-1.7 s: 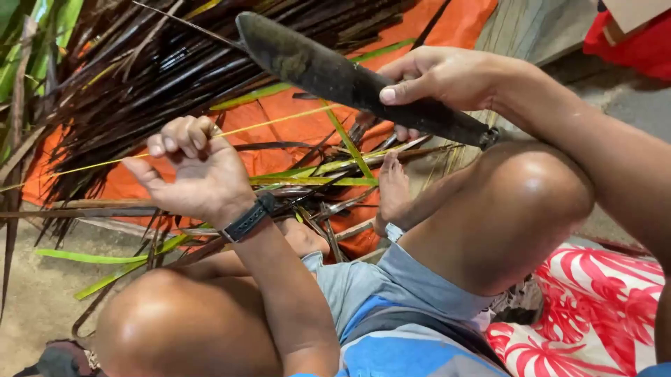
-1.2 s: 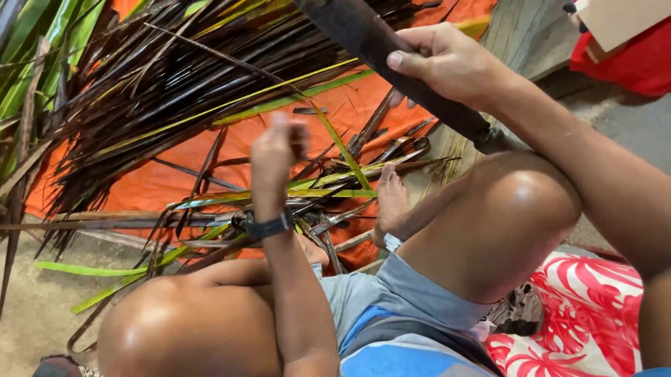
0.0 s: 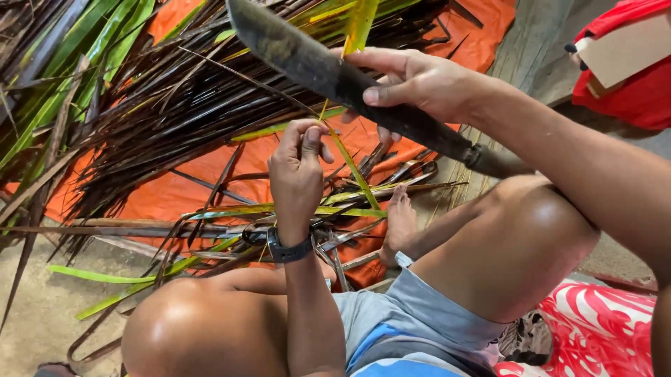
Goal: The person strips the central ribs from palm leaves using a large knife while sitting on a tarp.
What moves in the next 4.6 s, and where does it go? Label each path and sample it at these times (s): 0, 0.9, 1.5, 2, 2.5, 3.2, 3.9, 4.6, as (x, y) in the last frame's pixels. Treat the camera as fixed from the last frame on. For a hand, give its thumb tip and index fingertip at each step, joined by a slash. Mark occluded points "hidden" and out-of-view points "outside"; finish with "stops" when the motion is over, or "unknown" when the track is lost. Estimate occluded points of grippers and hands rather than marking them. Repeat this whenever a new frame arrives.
large dark machete: (375, 103) (371, 121) (382, 122) (380, 97) (371, 141) (376, 134) (434, 68) (403, 90)
yellow-green palm leaflet with thin rib: (342, 61) (343, 79) (342, 71) (345, 82) (345, 84) (350, 79) (367, 66) (355, 84)
left hand: (315, 130)/(328, 134) (329, 128)/(340, 146) (327, 127)/(341, 137) (329, 132)/(343, 134) (326, 154)/(313, 176) (330, 143)/(349, 153) (324, 143)/(338, 140) (333, 139)/(347, 135)
right hand: (365, 101)/(333, 58) (360, 124)/(325, 96) (379, 124)/(344, 80) (377, 99)/(351, 53) (373, 144)/(337, 109) (374, 137)/(338, 104) (424, 46)/(412, 33) (399, 86)/(369, 41)

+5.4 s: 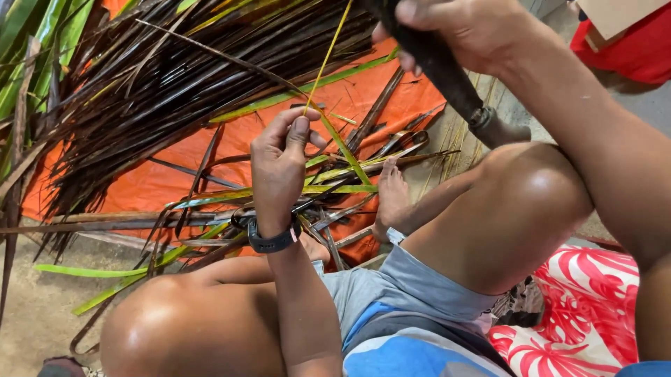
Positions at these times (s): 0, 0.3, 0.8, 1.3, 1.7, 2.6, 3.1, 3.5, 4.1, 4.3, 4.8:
large dark machete: (419, 44) (373, 73) (395, 66) (387, 67) (353, 95) (417, 53) (346, 102) (425, 52) (354, 114) (351, 102) (403, 60)
yellow-green palm leaflet with thin rib: (331, 47) (312, 69) (332, 60) (331, 63) (327, 46) (342, 47) (320, 52) (337, 61) (327, 57) (322, 52) (333, 55)
left hand: (305, 119)/(320, 114) (307, 124)/(313, 95) (315, 127)/(325, 101) (311, 121)/(325, 113) (307, 120)/(321, 117) (311, 123)/(328, 119) (306, 119)/(305, 124) (307, 123)/(316, 126) (311, 121)/(315, 129) (308, 114)/(314, 125) (314, 113)/(320, 111)
right hand: (400, 13)/(390, 20) (372, 80)/(334, 30) (377, 51)/(351, 27) (376, 68)/(340, 24) (355, 103)/(314, 70) (398, 33)/(379, 59) (350, 109)/(309, 79) (408, 20)/(389, 28) (354, 120)/(314, 92) (352, 113)/(309, 82) (391, 46)/(379, 59)

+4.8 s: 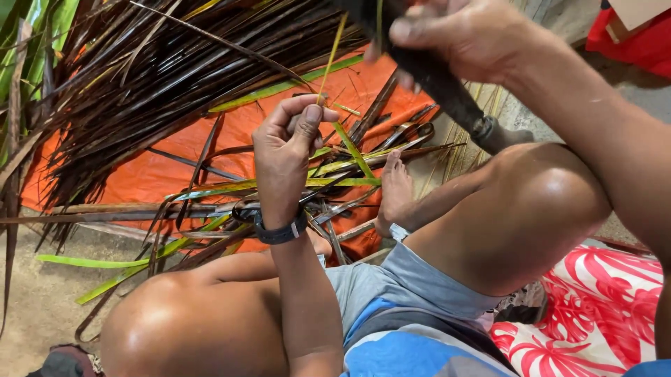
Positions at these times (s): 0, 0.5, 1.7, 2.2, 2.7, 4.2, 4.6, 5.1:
large dark machete: (411, 50) (352, 107) (358, 102) (432, 17) (452, 15) (460, 9) (414, 42) (402, 54)
yellow-green palm leaflet with thin rib: (335, 44) (328, 43) (330, 18) (353, 25) (361, 20) (311, 1) (245, 54) (336, 69)
left hand: (315, 107)/(321, 104) (317, 114)/(322, 143) (308, 111)/(313, 125) (314, 110)/(328, 106) (312, 117)/(316, 109) (308, 70)/(318, 72) (282, 40)/(283, 35) (358, 81)/(368, 91)
right hand: (399, 36)/(385, 49) (357, 114)/(312, 76) (356, 108)/(315, 76) outside outside (468, 7)/outside (431, 55)/(402, 35) (410, 51)/(380, 4)

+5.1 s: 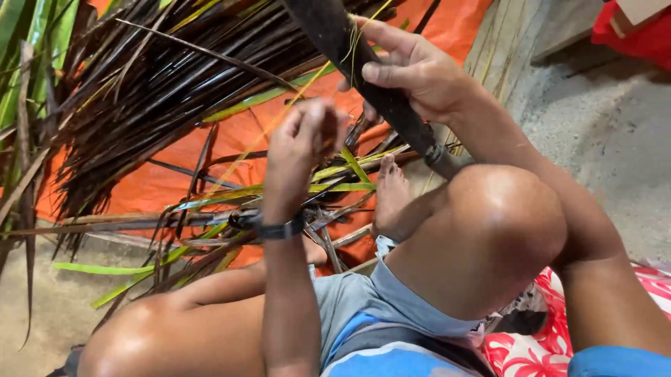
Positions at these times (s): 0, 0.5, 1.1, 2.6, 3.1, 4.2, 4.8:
large dark machete: (367, 75) (375, 77) (360, 109) (371, 112) (422, 59) (360, 141) (354, 163)
yellow-green palm leaflet with thin rib: (299, 94) (360, 61) (355, 59) (381, 38) (401, 45) (245, 61) (267, 84)
left hand: (321, 107)/(335, 113) (333, 110)/(350, 111) (334, 114)/(342, 121) (339, 125)/(348, 128) (336, 134)/(348, 133) (301, 110)/(306, 122) (311, 159)/(312, 166)
right hand: (370, 75)/(344, 22) (379, 79)/(350, 30) (370, 118)/(341, 78) (386, 118)/(354, 83) (445, 69)/(417, 13) (334, 129)/(340, 140) (344, 137)/(342, 139)

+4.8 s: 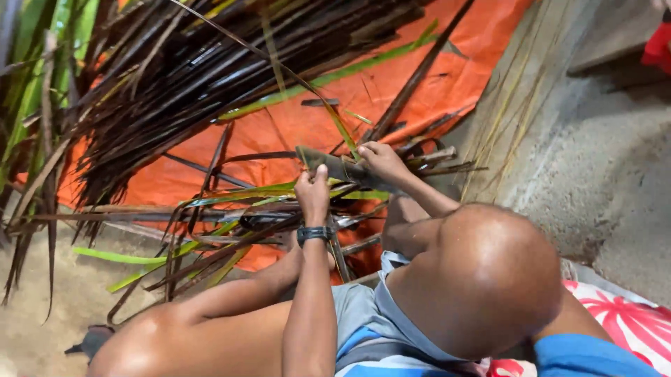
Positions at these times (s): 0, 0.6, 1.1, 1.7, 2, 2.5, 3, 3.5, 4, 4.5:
large dark machete: (367, 173) (382, 184) (397, 185) (382, 181) (383, 184) (392, 181) (392, 181) (392, 181) (392, 180) (395, 156)
yellow-green palm leaflet with thin rib: (281, 89) (320, 115) (343, 105) (306, 157) (304, 162) (335, 106) (486, 109) (527, 141) (517, 136) (517, 136)
left hand: (323, 169)/(323, 175) (336, 176)/(335, 187) (345, 177)/(343, 183) (327, 175)/(326, 179) (318, 169)/(323, 175) (348, 110)/(352, 100) (363, 126)/(365, 136) (361, 179)/(362, 186) (349, 178)/(348, 185) (362, 147)/(366, 157)
right hand: (358, 148)/(356, 148) (346, 135)/(336, 111) (370, 172)/(362, 178) (383, 167)/(377, 164) (376, 176)/(374, 169) (374, 164)/(364, 154) (495, 96)/(492, 85) (530, 139)/(539, 131) (402, 189)/(408, 175) (409, 169)/(409, 155)

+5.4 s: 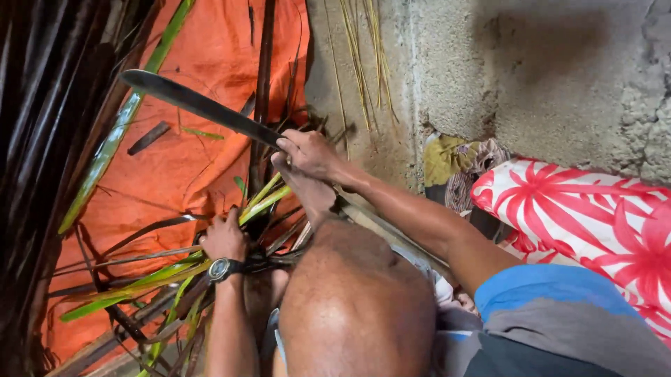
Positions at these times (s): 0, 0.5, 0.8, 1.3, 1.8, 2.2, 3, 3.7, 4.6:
large dark machete: (243, 124) (242, 138) (232, 151) (228, 162) (218, 158) (211, 160) (207, 146) (194, 163) (195, 200)
long glossy green palm leaflet: (126, 117) (126, 117) (126, 117) (126, 117) (134, 153) (168, 209) (143, 335) stops
long brown palm leaflet: hidden hidden hidden hidden hidden hidden (72, 154) (83, 316) (88, 202)
bunch of green and brown leaf scraps: (199, 262) (170, 290) (143, 287) stops
left hand: (245, 236)/(239, 212) (226, 245)/(223, 239) (193, 213)/(182, 206) (109, 220)/(69, 194) (127, 241)/(128, 230) (132, 342)/(129, 345) (55, 127)/(85, 125) (134, 249)/(140, 238) (183, 236)/(185, 224)
right hand: (280, 142)/(282, 151) (275, 154)/(268, 154) (268, 180)/(249, 158) (254, 190)/(249, 169) (238, 184)/(237, 167) (229, 185)/(233, 170) (223, 160)/(241, 165) (210, 172)/(230, 181) (223, 208)/(221, 208)

